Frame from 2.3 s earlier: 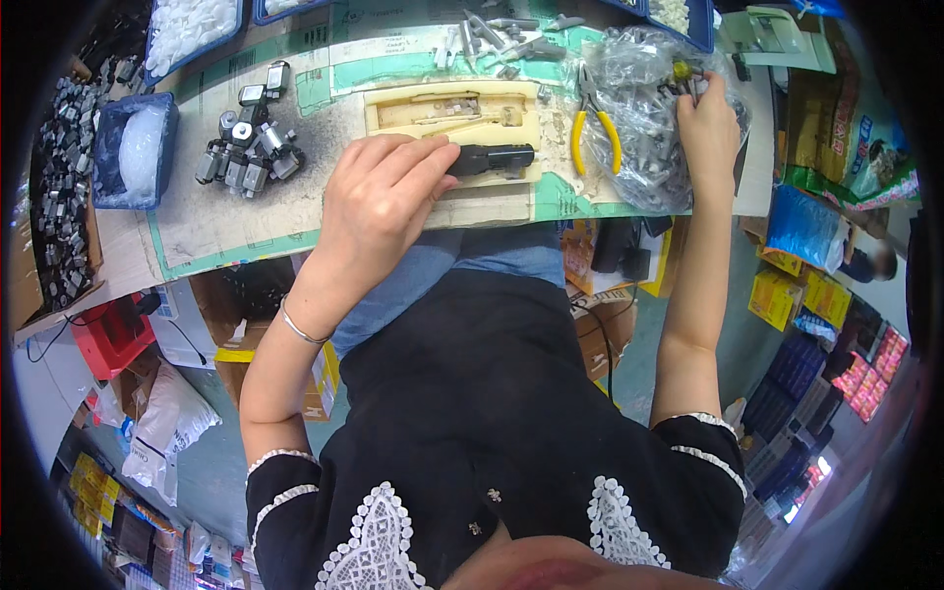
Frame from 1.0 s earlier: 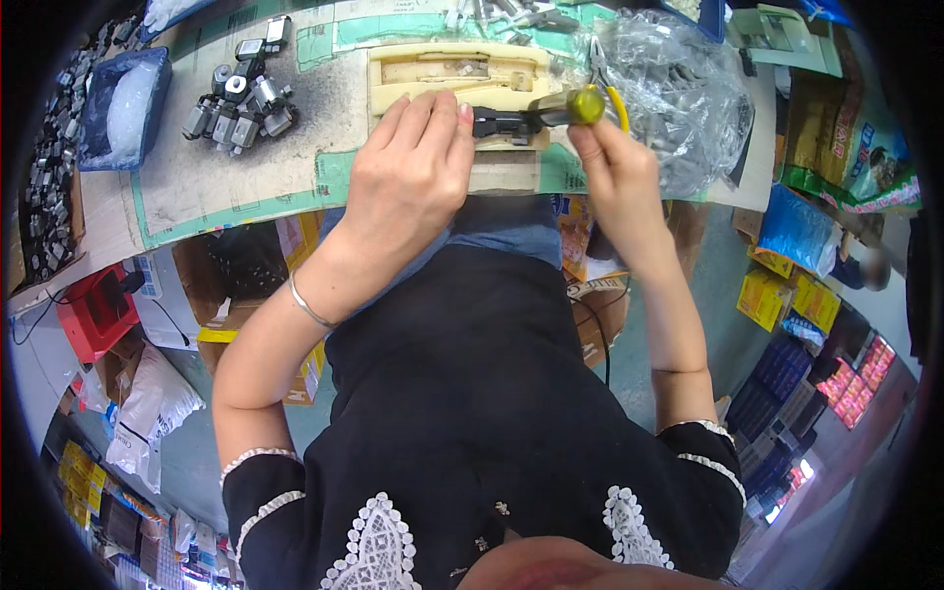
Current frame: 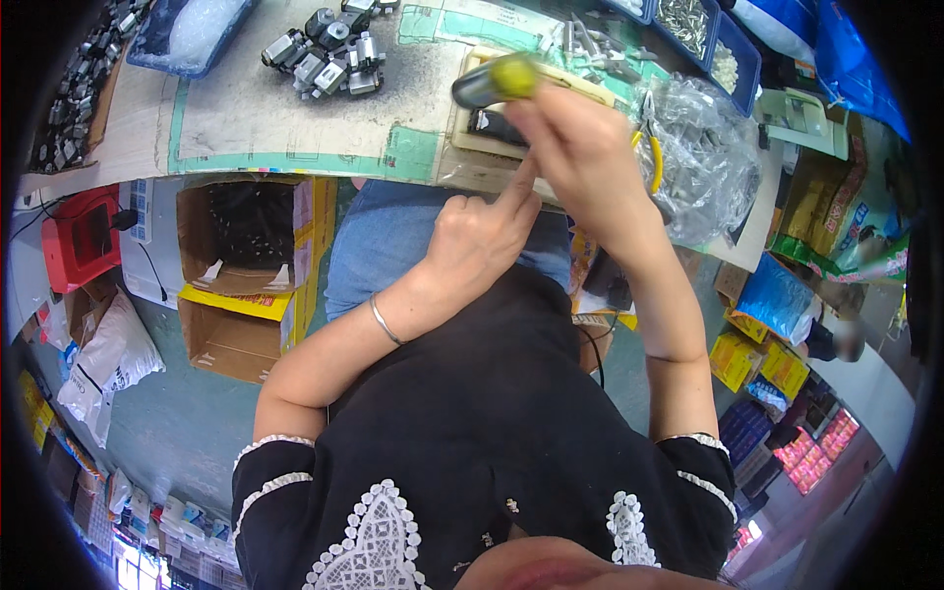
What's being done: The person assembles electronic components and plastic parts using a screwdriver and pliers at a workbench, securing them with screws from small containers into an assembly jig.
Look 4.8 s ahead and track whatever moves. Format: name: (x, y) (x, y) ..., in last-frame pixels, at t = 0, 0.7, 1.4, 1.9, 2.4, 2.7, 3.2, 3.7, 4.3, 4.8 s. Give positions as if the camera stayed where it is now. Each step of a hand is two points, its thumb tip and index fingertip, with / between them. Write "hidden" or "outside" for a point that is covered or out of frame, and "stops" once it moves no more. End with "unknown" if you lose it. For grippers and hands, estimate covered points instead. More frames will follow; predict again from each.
small hammer with yellow-tipped head: (538, 111) (732, 182) stops
yellow-handled pliers: (646, 140) (646, 140) (656, 159) (586, 195) (654, 144) stops
assembled black plastic gearbox: (501, 127) (574, 136) (585, 113) (554, 151) hidden hidden hidden hidden hidden hidden
black plastic housing half: hidden hidden hidden hidden hidden hidden hidden hidden outside (539, 99)
black plastic housing half: hidden hidden hidden hidden hidden hidden hidden hidden outside (446, 10)
left hand: (513, 214)/(515, 202) (529, 152)/(546, 112) (557, 123)/(566, 106) (536, 162)/(545, 129) (290, 255)/(294, 242) (341, 221)/(338, 175) (360, 46)/(334, 0) (243, 45)/outside (306, 30)/outside outside
right hand: (502, 117)/(502, 84) (667, 163)/(678, 162) (648, 201)/(642, 214) (567, 219)/(588, 227) (644, 163)/(667, 164) outside outside outside (641, 3)/outside (574, 150)/(562, 94)

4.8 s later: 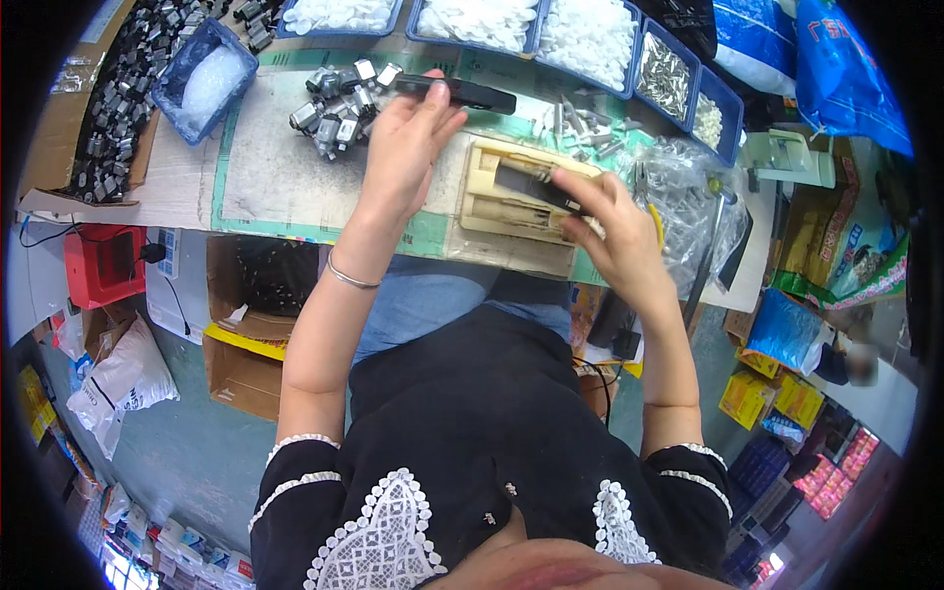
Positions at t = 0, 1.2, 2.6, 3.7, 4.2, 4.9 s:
black plastic housing half: (534, 186) (514, 213) (536, 213) stops
small silver motor: hidden (440, 179) (493, 207) stops
small white plastic gear: hidden hidden hidden hidden (603, 59) (578, 192)
thin metal axle pin: hidden hidden hidden (637, 108) (633, 97) (567, 180)
left hand: (439, 85)/(446, 77) (438, 198)/(436, 167) (334, 103)/(323, 109) (547, 33)/(547, 20) (591, 62)/(590, 54) (565, 185)/(554, 174)
right hand: (567, 225)/(555, 177) (511, 270)/(527, 194) (651, 74)/(654, 71) (647, 109)/(648, 106) (642, 102)/(651, 99) (579, 179)/(576, 169)

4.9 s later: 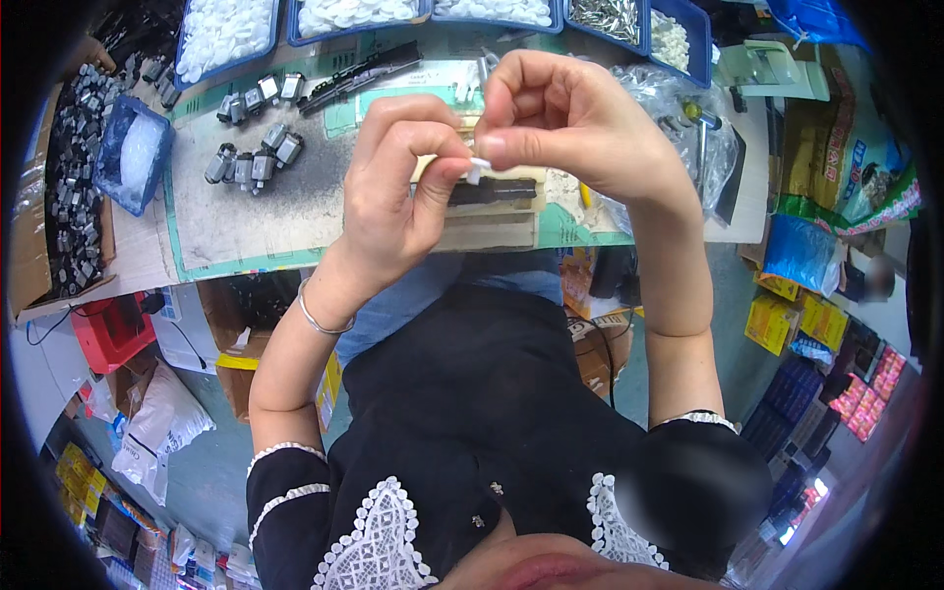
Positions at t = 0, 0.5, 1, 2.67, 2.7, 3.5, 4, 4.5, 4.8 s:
small white plastic gear: (476, 170) (445, 188) stops
thin metal axle pin: (475, 152) (452, 180) hidden hidden hidden hidden hidden hidden hidden
small white plastic gear: hidden hidden hidden hidden hidden (454, 172) (467, 199) stops
thin metal axle pin: hidden hidden hidden (526, 30) (506, 32) (444, 175) hidden hidden hidden
left hand: (476, 158)/(458, 149) (441, 176)/(432, 170) (441, 226)/(444, 206) (353, 19)/(348, 12) (355, 19)/(351, 10) (445, 190)/(442, 160) (455, 241)/(447, 204) (467, 250)/(465, 204) (434, 230)/(427, 204)
right hand: (487, 148)/(487, 135) (469, 186)/(476, 172) (472, 194)/(472, 185) (557, 31)/(560, 17) (530, 46)/(539, 30) (479, 172)/(477, 141) (483, 211)/(486, 201) (486, 207)/(484, 193) (583, 66)/(591, 44)

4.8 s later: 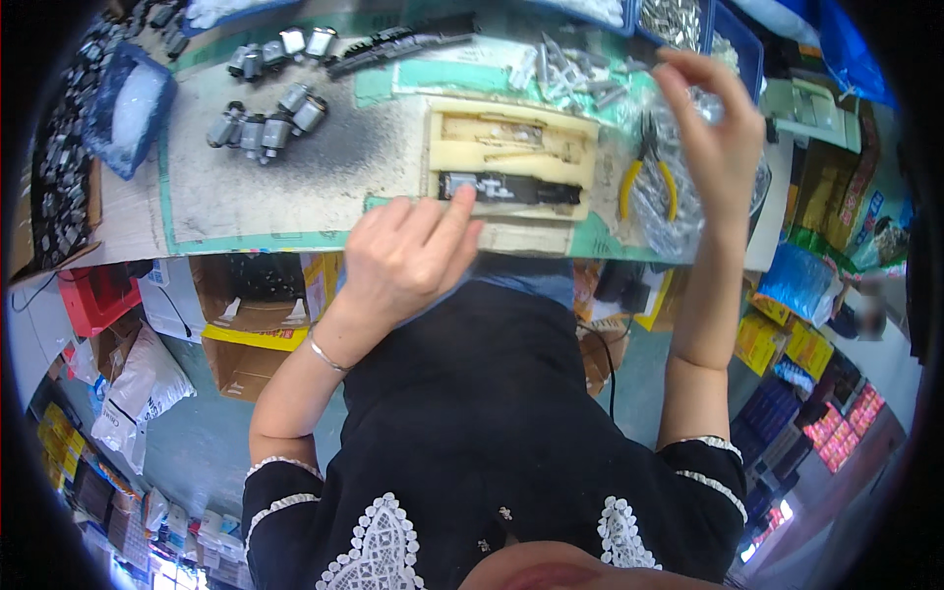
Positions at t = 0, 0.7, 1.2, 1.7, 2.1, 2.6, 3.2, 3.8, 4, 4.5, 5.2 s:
small white plastic gear: hidden hidden (470, 85) (507, 143) (510, 194) (521, 222) (517, 189) stops
thin metal axle pin: hidden hidden (545, 87) (527, 149) (518, 201) (525, 227) hidden hidden hidden hidden hidden
white plastic plunger shaft: hidden hidden hidden hidden hidden hidden hidden hidden hidden (567, 73) (538, 111)
left hand: (465, 225)/(462, 196) outside (448, 91)/(456, 67) (480, 158)/(496, 112) (496, 214)/(494, 139) (513, 235)/(512, 168) (482, 232)/(497, 200) (486, 253)/(514, 213) (489, 240)/(523, 212) (277, 106)/(269, 82) (485, 130)/(469, 99)
right hand: (654, 79)/(664, 57) (670, 9)/(677, 13) (567, 103)/(602, 97) (537, 169)/(577, 177) (540, 202)/(546, 187) (540, 235)/(546, 225) (540, 202)/(542, 195) (547, 177)/(547, 169) (587, 85)/(586, 61) (573, 83)/(569, 66) (549, 123)/(548, 110)

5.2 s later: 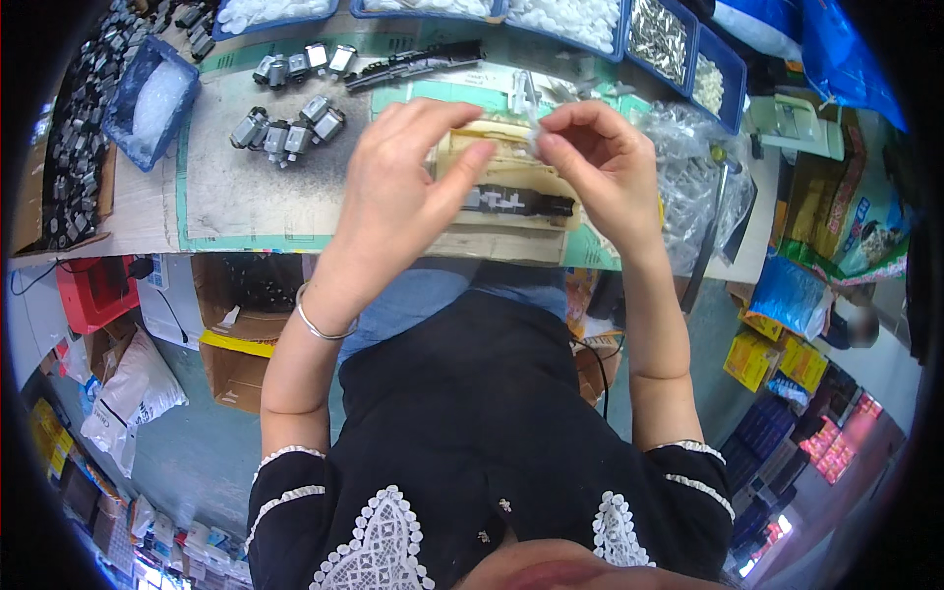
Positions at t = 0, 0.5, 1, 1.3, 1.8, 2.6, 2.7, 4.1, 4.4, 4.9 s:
white plastic plunger shaft: (533, 130) (457, 133) (175, 115) (159, 102) (154, 95) (404, 115) (419, 123) (324, 129) (295, 139) (310, 152)
gray plastic tube with white tip: hidden hidden hidden hidden hidden hidden hidden (597, 127) (533, 144) (389, 155)
left hand: (486, 146)/(472, 118) (448, 146)/(458, 127) (155, 135)/(158, 117) (149, 108)/(149, 98) (136, 99)/(139, 87) (370, 122)/(364, 99) (382, 133)/(376, 109) (293, 150)/(288, 125) (266, 160)/(261, 133) (282, 174)/(281, 149)
right hand: (543, 140)/(542, 129) (591, 113)/(596, 100) (595, 99)/(594, 78) (593, 99)/(592, 89) (634, 119)/(633, 110) (653, 167)/(683, 151) (661, 160)/(682, 147) (603, 136)/(602, 118) (554, 137)/(523, 121) (400, 150)/(402, 110)

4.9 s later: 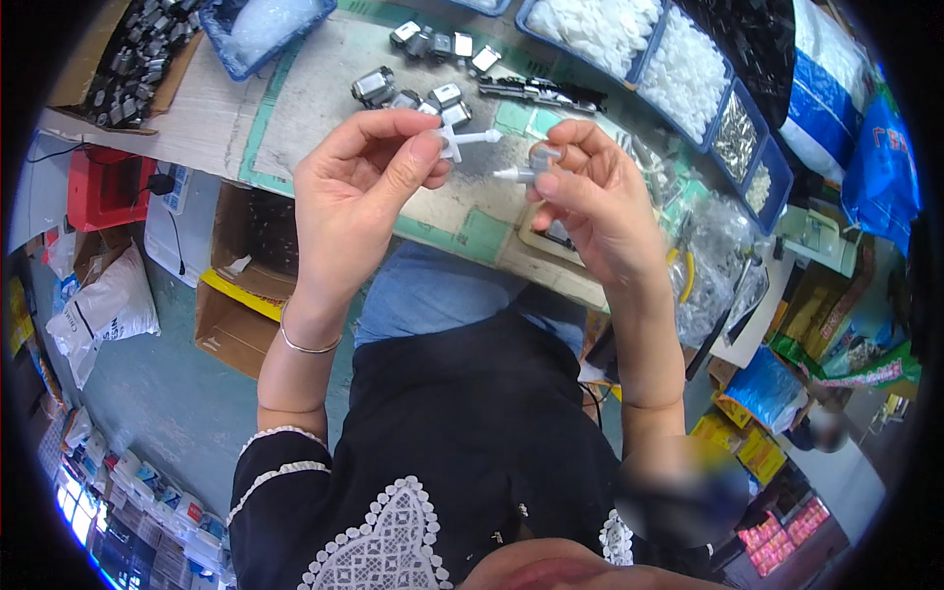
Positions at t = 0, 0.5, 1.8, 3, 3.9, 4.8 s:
white plastic plunger shaft: (466, 139) (534, 150) (581, 254) (612, 285) (592, 265) (577, 238)
gray plastic tube with white tip: (527, 171) (576, 196) (605, 264) (628, 290) (612, 278) (602, 250)
left hand: (432, 147)/(433, 121) (489, 155)/(500, 131) (566, 253)/(575, 237) (595, 289)/(614, 282) (573, 267)/(584, 245) (555, 257)/(582, 242)
right hand: (545, 173)/(546, 136) (569, 202)/(566, 175) (595, 291)/(617, 267) (622, 299)/(625, 267) (619, 306)/(631, 268) (605, 281)/(617, 261)

